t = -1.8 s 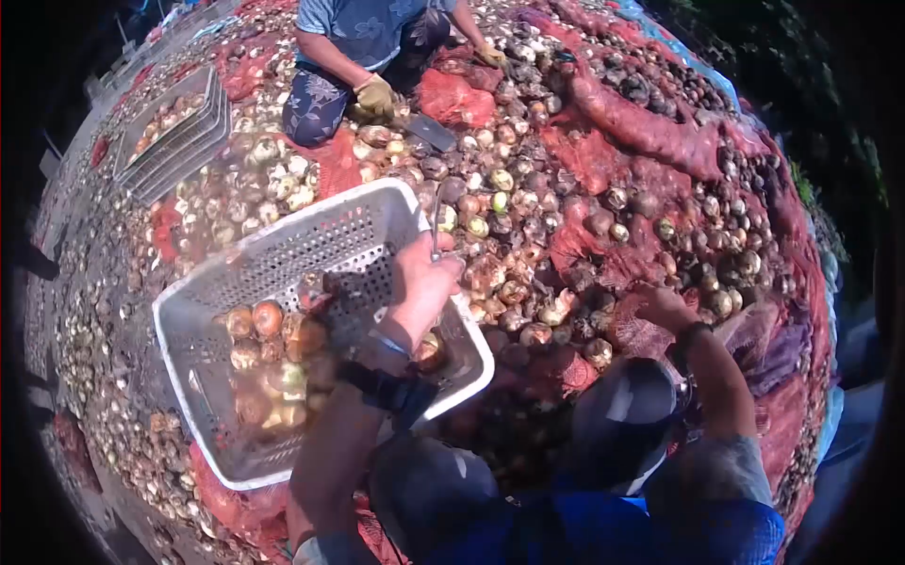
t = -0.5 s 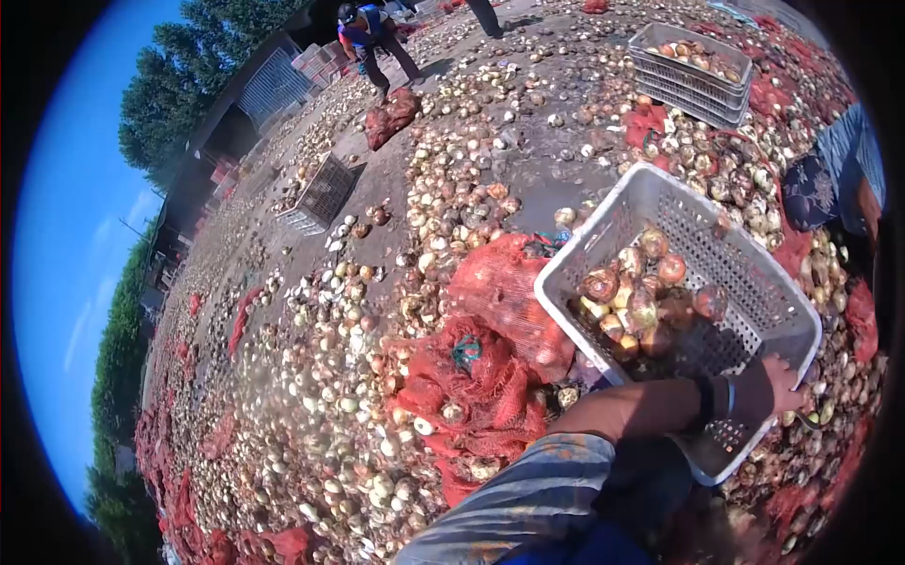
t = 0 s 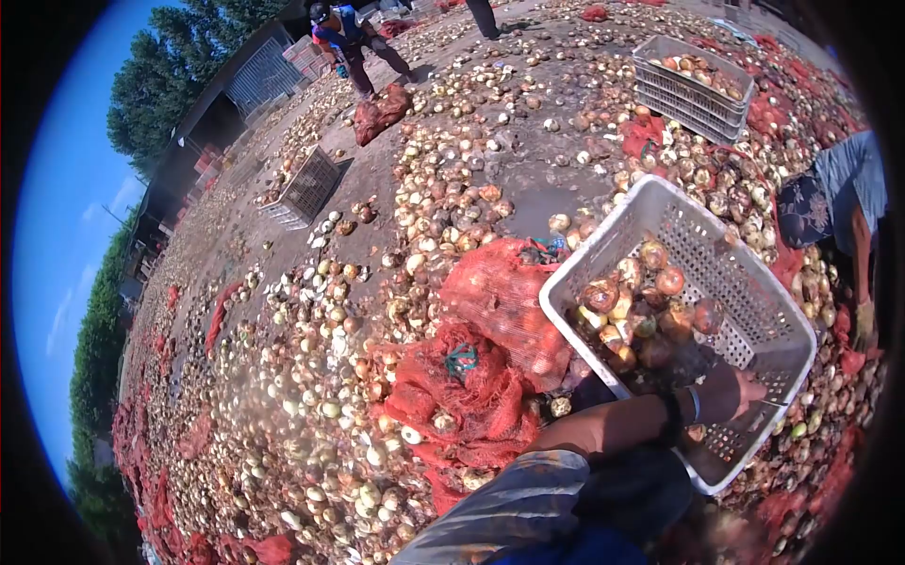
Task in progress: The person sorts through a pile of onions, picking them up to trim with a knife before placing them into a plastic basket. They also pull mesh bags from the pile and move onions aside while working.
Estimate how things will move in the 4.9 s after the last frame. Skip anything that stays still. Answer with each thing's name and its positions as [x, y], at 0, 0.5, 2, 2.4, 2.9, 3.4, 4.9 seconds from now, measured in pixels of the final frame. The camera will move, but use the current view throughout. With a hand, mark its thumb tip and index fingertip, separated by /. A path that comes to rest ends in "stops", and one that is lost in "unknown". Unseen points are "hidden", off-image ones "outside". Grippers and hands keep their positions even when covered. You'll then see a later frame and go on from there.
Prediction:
curved knife: [768, 401] [767, 382] hidden [773, 458] [778, 453] [790, 454] [649, 320]
left hand: [743, 404]/[748, 396] [740, 388]/[750, 375] [766, 444]/[762, 449] [775, 443]/[777, 446] [778, 438]/[784, 437] [781, 441]/[782, 435] [624, 326]/[623, 315]
right hand: [749, 553]/[758, 551] outside outside outside outside outside [769, 408]/[781, 383]

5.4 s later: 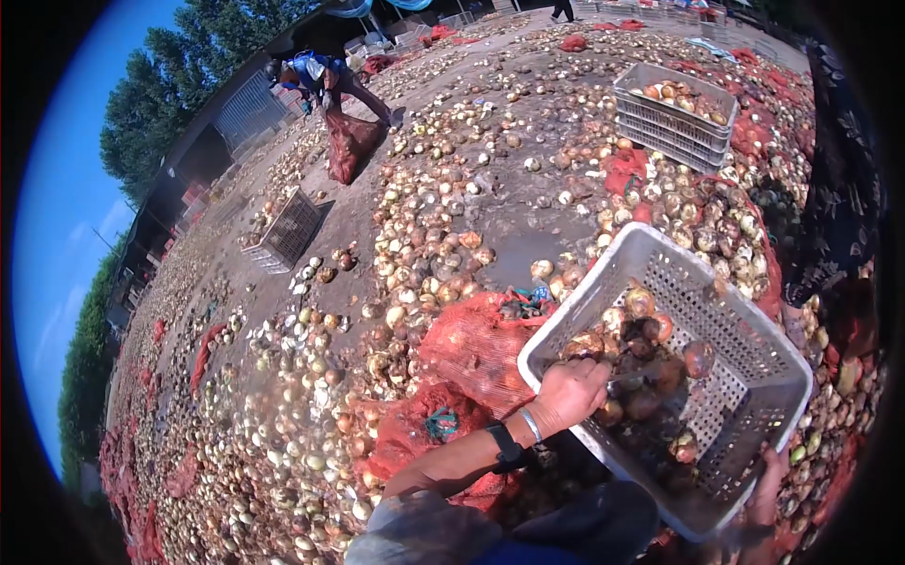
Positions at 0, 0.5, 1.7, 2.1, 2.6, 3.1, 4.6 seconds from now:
white perforated plastic basket: [667, 379] [678, 362] [769, 415] stops
curved knife: [625, 370] [630, 355] hidden hidden hidden hidden [791, 479]
right hand: [768, 448]/[776, 425] [791, 409]/[795, 384] unknown

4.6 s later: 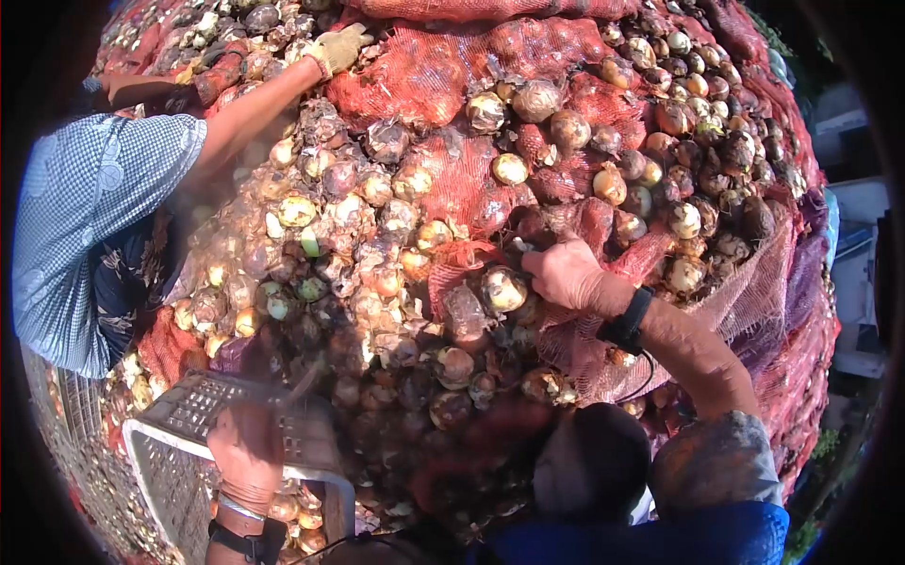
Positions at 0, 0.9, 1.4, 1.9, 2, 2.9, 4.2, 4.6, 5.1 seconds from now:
torn red mesh bag: [530, 240] [495, 259] [495, 259] [495, 259] [495, 259] [495, 259] [518, 246] [517, 258] [542, 283]
large brown onion: [536, 100] [536, 100] [514, 101] [483, 141] [473, 145] hidden hidden hidden hidden
mottled brown and white onion: [486, 112] [486, 112] [486, 112] [486, 112] [486, 112] [509, 87] [516, 92] stops
right hand: [536, 281]/[539, 269] [561, 135]/[577, 102] [520, 120]/[530, 82] [507, 100]/[474, 112] [506, 97]/[454, 118] [466, 125]/[482, 99] [514, 167]/[532, 146] [514, 166]/[533, 134] [586, 313]/[572, 286]

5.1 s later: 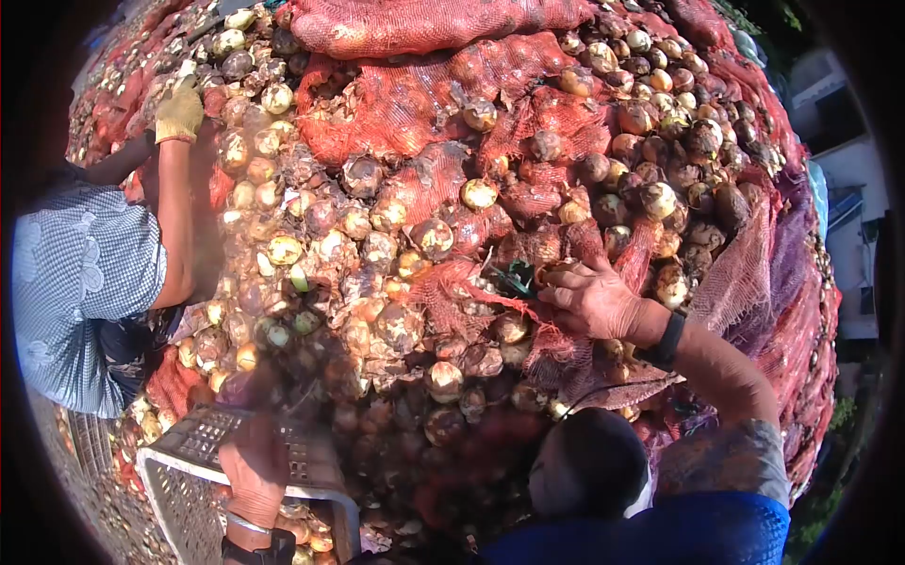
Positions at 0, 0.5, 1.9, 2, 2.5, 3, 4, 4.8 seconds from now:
torn red mesh bag: [516, 297] [524, 264] [521, 271] [521, 282] [496, 292] stops
pale yellow onion: [479, 194] [479, 194] [479, 194] [479, 194] [479, 194] [479, 194] [462, 202] hidden
left hand: [272, 435]/[268, 418] [445, 195]/[442, 190] [276, 447]/[270, 433] [277, 446]/[271, 433] [273, 449]/[264, 429] [267, 447]/[256, 427] stops
right hand: [562, 321]/[545, 297] [575, 309]/[555, 284] [450, 349]/[446, 329] [464, 372]/[460, 354] [442, 244]/[439, 221] [429, 240]/[439, 215] [431, 259]/[434, 215] [403, 227]/[410, 211]

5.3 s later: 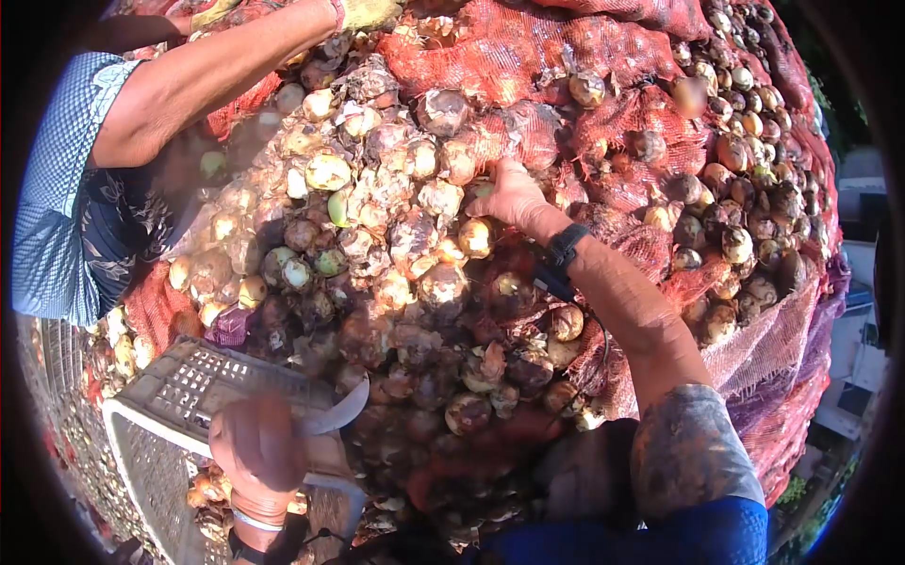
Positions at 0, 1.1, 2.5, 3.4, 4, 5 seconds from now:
curved knife: [334, 415] [331, 395] [332, 415] [338, 397] [329, 391] [336, 396]
large flaky yellow-brown onion: hidden hidden hidden [476, 202] [455, 191] hidden
right hand: [475, 207]/[494, 183] [223, 246]/[244, 156] [480, 154]/[478, 122] [484, 183]/[473, 157] [508, 149]/[422, 174] [518, 162]/[528, 132]

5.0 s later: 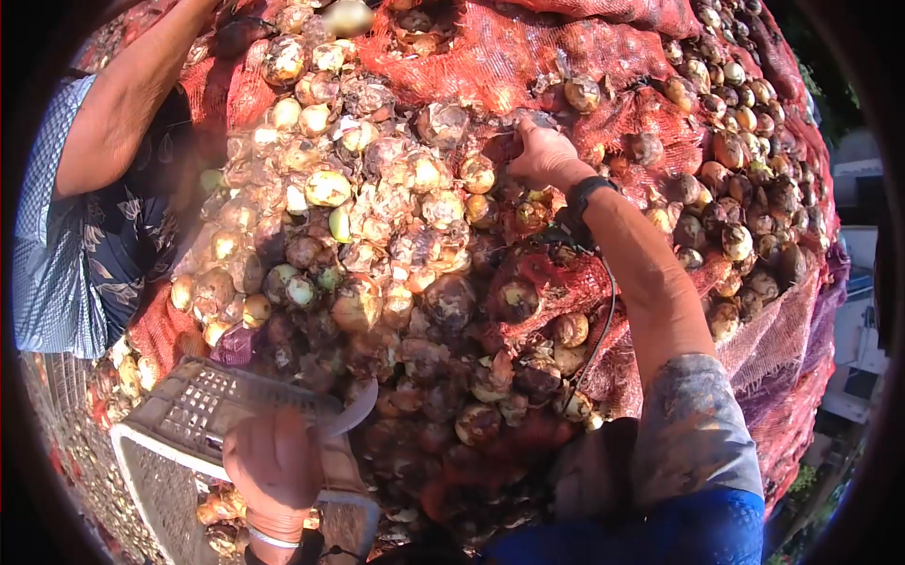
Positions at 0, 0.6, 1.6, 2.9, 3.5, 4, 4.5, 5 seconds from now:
curved knife: [348, 414] [323, 409] [314, 461] hidden hidden [307, 393] [308, 397] [320, 406]
left hand: [300, 442]/[290, 414] [296, 444]/[285, 425] [279, 446]/[258, 428] [284, 443]/[283, 419] [286, 433]/[260, 416] [284, 434]/[266, 411] [282, 433]/[269, 407] [287, 432]/[275, 408]
right hand: [517, 171]/[525, 140] [147, 413]/[126, 319] [275, 267]/[273, 252] [580, 201]/[592, 168] [512, 215]/[511, 185] [657, 183]/[658, 171] [690, 212]/[689, 202] [640, 193]/[646, 188]

